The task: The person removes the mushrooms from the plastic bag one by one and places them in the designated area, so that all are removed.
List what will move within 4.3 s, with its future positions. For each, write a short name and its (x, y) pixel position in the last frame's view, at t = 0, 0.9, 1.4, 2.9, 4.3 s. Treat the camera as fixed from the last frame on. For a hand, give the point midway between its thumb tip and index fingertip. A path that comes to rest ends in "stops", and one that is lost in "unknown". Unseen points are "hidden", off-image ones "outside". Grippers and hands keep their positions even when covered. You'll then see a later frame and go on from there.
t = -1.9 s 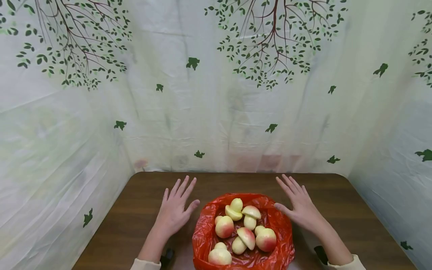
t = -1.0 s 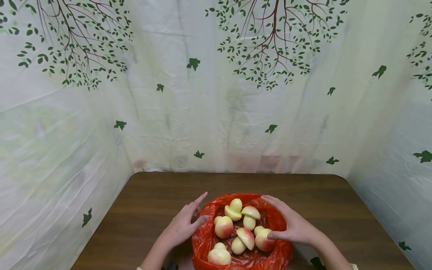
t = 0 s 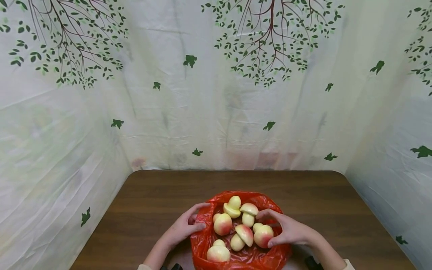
yellow and red toy mushroom: (263, 235) (262, 236) (263, 228) (283, 180) (286, 185)
right hand: (255, 228) (255, 231) (257, 224) (277, 177) (279, 182)

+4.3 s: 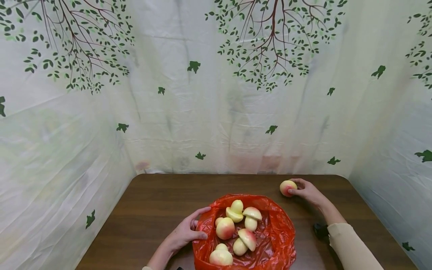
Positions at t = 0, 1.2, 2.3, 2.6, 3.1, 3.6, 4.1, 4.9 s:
right hand: (282, 186) (285, 180) (268, 184) (259, 191) (250, 201) (246, 208) (246, 212) (247, 213)

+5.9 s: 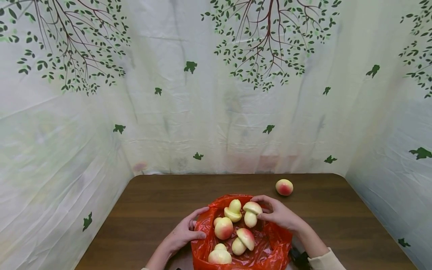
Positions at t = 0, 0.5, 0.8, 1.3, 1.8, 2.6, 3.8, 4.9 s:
yellow and red toy mushroom: (252, 213) (259, 207) (268, 200) (281, 191) (291, 186) (303, 182) (301, 188) (300, 190)
right hand: (248, 208) (255, 202) (264, 195) (278, 188) (288, 183) (300, 180) (298, 185) (295, 185)

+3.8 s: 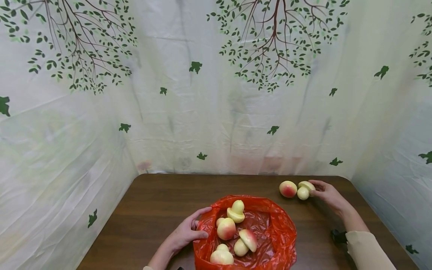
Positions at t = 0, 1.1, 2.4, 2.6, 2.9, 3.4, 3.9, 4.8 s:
right hand: (302, 187) (300, 187) (293, 178) (289, 180) (282, 184) (270, 193) (256, 205) (241, 225)

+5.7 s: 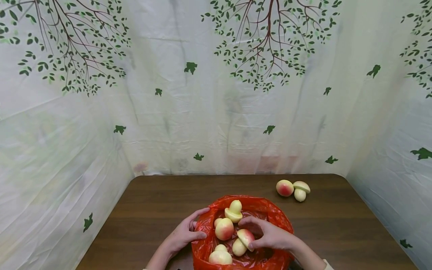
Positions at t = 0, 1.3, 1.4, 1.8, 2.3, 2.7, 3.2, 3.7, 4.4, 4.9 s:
yellow and red toy mushroom: (244, 242) (250, 225) (253, 222) (263, 212) (277, 203) (290, 195) (300, 190) (306, 186) (316, 182) (321, 183)
right hand: (236, 233) (245, 220) (248, 217) (259, 206) (274, 197) (286, 191) (297, 187) (302, 183) (315, 179) (318, 181)

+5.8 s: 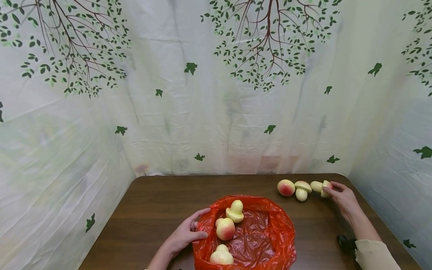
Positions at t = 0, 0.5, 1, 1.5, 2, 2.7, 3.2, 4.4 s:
right hand: (320, 185) (321, 185) (319, 185) (321, 184) (321, 179) (294, 172) (277, 179) (235, 193)

